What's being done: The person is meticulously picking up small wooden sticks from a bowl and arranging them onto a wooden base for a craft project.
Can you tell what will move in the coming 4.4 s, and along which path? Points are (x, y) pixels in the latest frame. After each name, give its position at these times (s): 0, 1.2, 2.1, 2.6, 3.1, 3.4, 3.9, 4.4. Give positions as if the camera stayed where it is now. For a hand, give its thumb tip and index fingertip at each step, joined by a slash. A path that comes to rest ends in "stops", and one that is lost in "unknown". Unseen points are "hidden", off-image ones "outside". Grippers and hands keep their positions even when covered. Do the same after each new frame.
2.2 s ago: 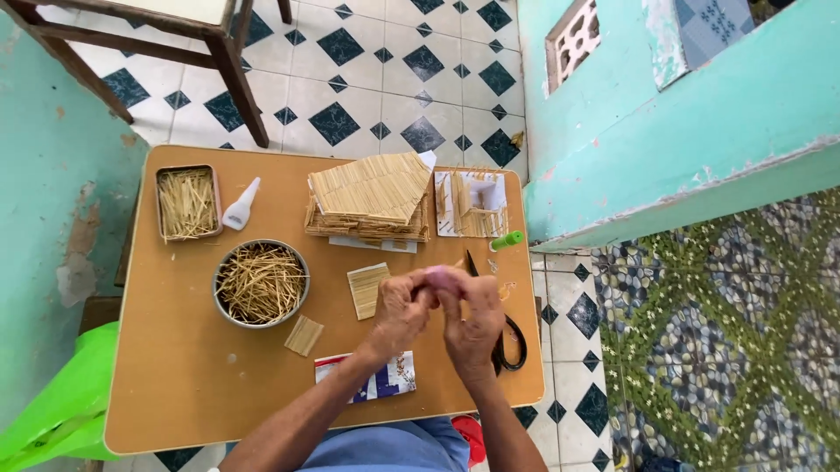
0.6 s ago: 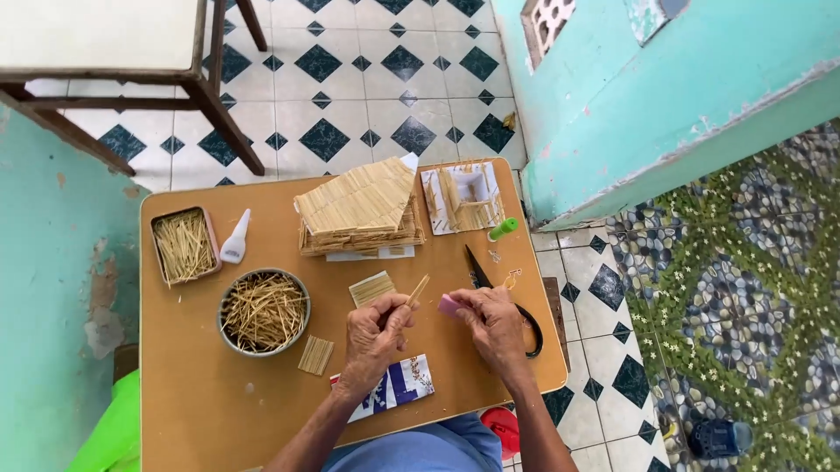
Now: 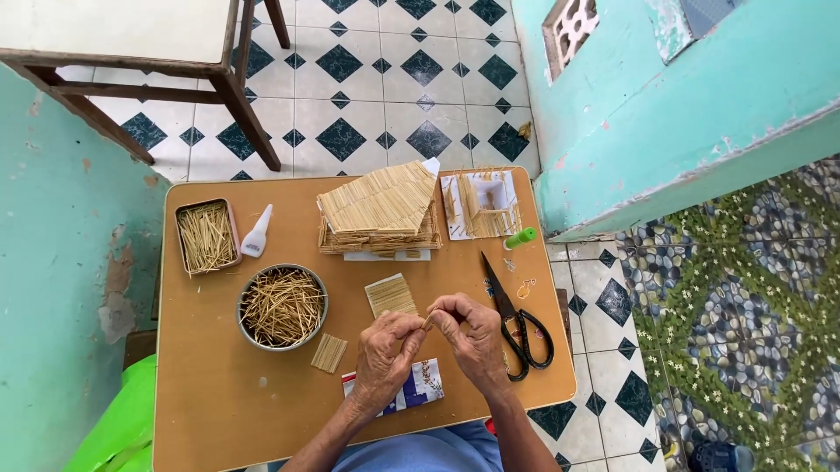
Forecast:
small bunch of thin wooden sticks: (427, 323) (410, 352) (413, 331) (402, 329) (397, 326) (395, 326) hidden hidden
left hand: (424, 329)/(428, 324) (407, 356)/(407, 358) (397, 334)/(400, 333) (384, 331)/(388, 329) (382, 327)/(383, 330) stops
right hand: (433, 313)/(430, 313) (414, 352)/(419, 353) (414, 273)/(415, 275) (404, 270)/(399, 268) (403, 273)/(397, 270) stops

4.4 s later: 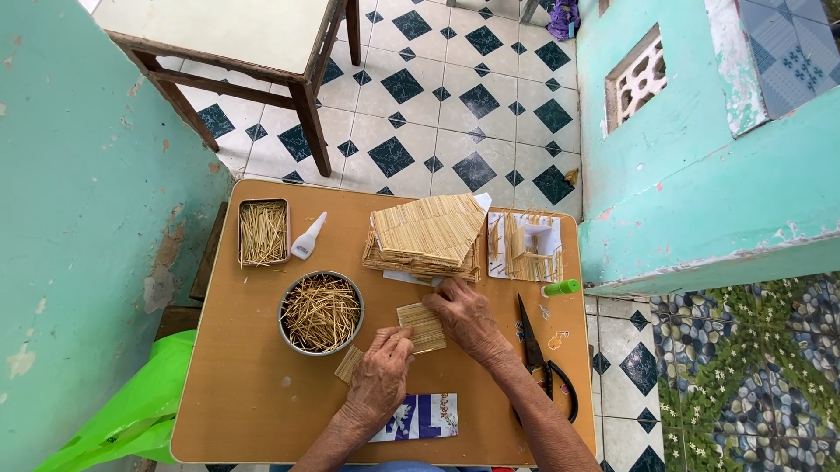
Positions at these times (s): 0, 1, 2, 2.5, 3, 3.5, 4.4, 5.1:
small bunch of thin wooden sticks: hidden hidden (438, 348) (438, 350) (437, 351) (435, 351) (426, 340) (434, 321)
larger square panel of sticks: (421, 326) (423, 328) (424, 336) (423, 336) (421, 336) (419, 336) (417, 347) (417, 347)
left hand: (407, 353)/(410, 349) (408, 352)/(412, 344) (416, 345)/(423, 347) (411, 351)/(426, 340) (411, 354)/(427, 338) (411, 351)/(424, 345) (412, 339)/(412, 345) (435, 324)/(438, 325)
right hand: (433, 303)/(429, 300) (432, 304)/(425, 305) (444, 310)/(439, 309) (450, 320)/(448, 309) (447, 322)/(442, 310) (443, 325)/(431, 311) (447, 323)/(443, 316) (437, 318)/(443, 312)

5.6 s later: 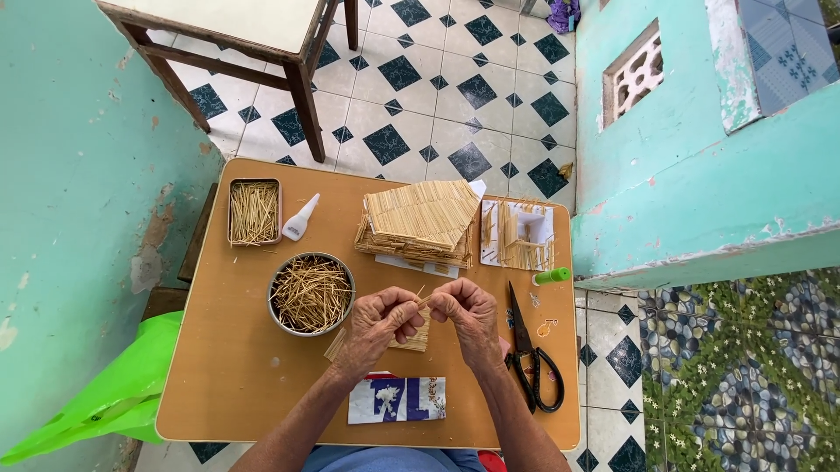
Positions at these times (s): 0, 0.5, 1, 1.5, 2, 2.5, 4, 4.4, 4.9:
small bunch of thin wooden sticks: (423, 300) (406, 336) (410, 351) (410, 351) (405, 340) (414, 325) stops
left hand: (415, 302)/(422, 308) (388, 327)/(395, 329) (394, 349)/(397, 344) (394, 350)/(397, 344) (393, 344)/(394, 342) (407, 333)/(409, 335) stops
right hand: (431, 294)/(435, 297) (417, 301)/(417, 290) (395, 316)/(398, 291) (409, 298)/(404, 285) (412, 294)/(404, 289) (420, 327)/(423, 323) (434, 316)/(434, 324) (428, 319)/(430, 327) (436, 315)/(439, 323)

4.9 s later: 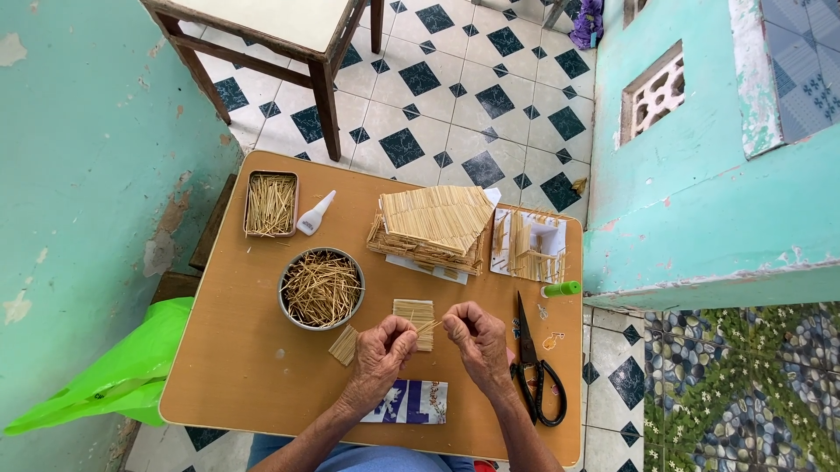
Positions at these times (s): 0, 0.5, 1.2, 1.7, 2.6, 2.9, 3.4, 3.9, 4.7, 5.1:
small bunch of thin wooden sticks: (425, 328) (414, 337) (409, 332) (428, 345) (427, 348) (427, 349) (428, 349) (428, 348) hidden hidden
single thin wooden stick: (437, 321) (448, 321) (436, 324) (419, 296) (415, 299) (415, 300) (415, 300) (416, 300) hidden hidden
left hand: (415, 332)/(417, 342) (395, 334)/(395, 336) (393, 328)/(396, 328) (398, 348)/(414, 341) (397, 348)/(414, 339) (401, 348)/(415, 336) (399, 347)/(415, 336) (396, 347)/(416, 335) (402, 349)/(416, 336) (403, 352)/(421, 322)
right hand: (445, 318)/(447, 326) (463, 319)/(464, 323) (446, 323)/(449, 324) (440, 300)/(437, 301) (436, 299)/(431, 301) (433, 298)/(432, 301) (436, 299)/(430, 300) (433, 300)/(429, 300) (420, 304)/(412, 301) (414, 314)/(404, 302)

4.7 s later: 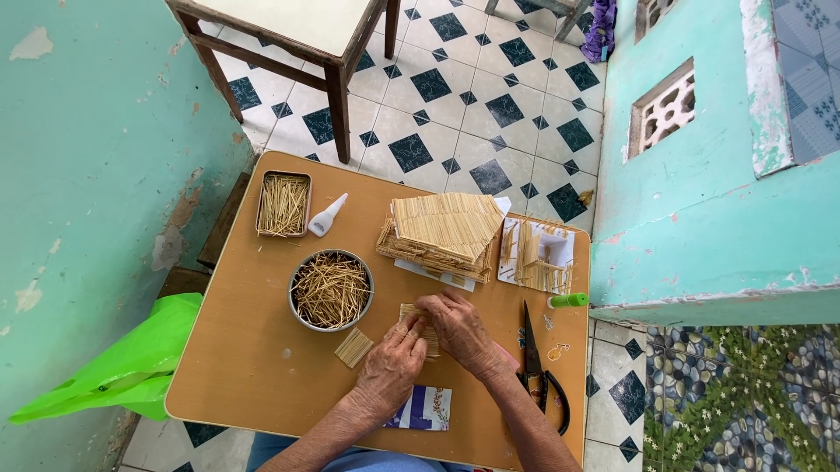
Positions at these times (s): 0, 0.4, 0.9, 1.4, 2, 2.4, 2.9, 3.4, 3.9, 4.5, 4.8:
single thin wooden stick: hidden hidden hidden hidden hidden hidden hidden hidden (436, 328) (432, 303) (424, 310)
left hand: (407, 354)/(422, 342) (408, 357)/(427, 328) (400, 356)/(420, 345) (403, 355)/(418, 347) (402, 357)/(420, 342) (399, 356)/(420, 341) (419, 346)/(416, 348) (425, 345)/(424, 354) (418, 341)/(417, 351) (409, 350)/(422, 346) (411, 352)/(422, 346)
right hand: (428, 310)/(420, 307) (421, 320)/(413, 308) (454, 296)/(448, 292) (448, 322)/(427, 305) (431, 317)/(421, 310) (442, 316)/(427, 308) (446, 326)/(438, 320) (442, 330)/(448, 315) (446, 335)/(444, 330) (448, 307)/(445, 304) (447, 309)/(434, 305)

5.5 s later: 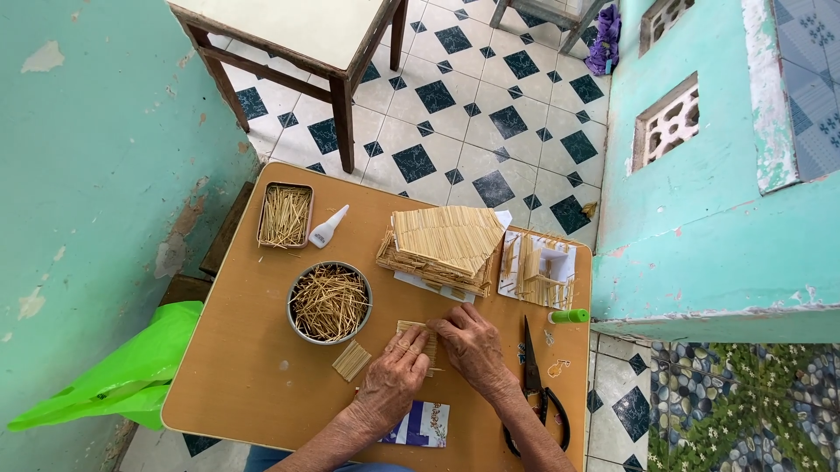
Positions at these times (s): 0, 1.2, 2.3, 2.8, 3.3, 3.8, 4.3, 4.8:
left hand: (411, 364)/(422, 357) (411, 365)/(423, 355) (403, 358)/(413, 354) (394, 361)/(410, 352) stops
right hand: (439, 325)/(431, 321) (438, 326)/(429, 321) (428, 323)/(422, 319) (448, 315)/(444, 314) (446, 316)/(452, 316) (453, 311)/(452, 311) (450, 326)/(445, 326) (442, 322)/(446, 322)

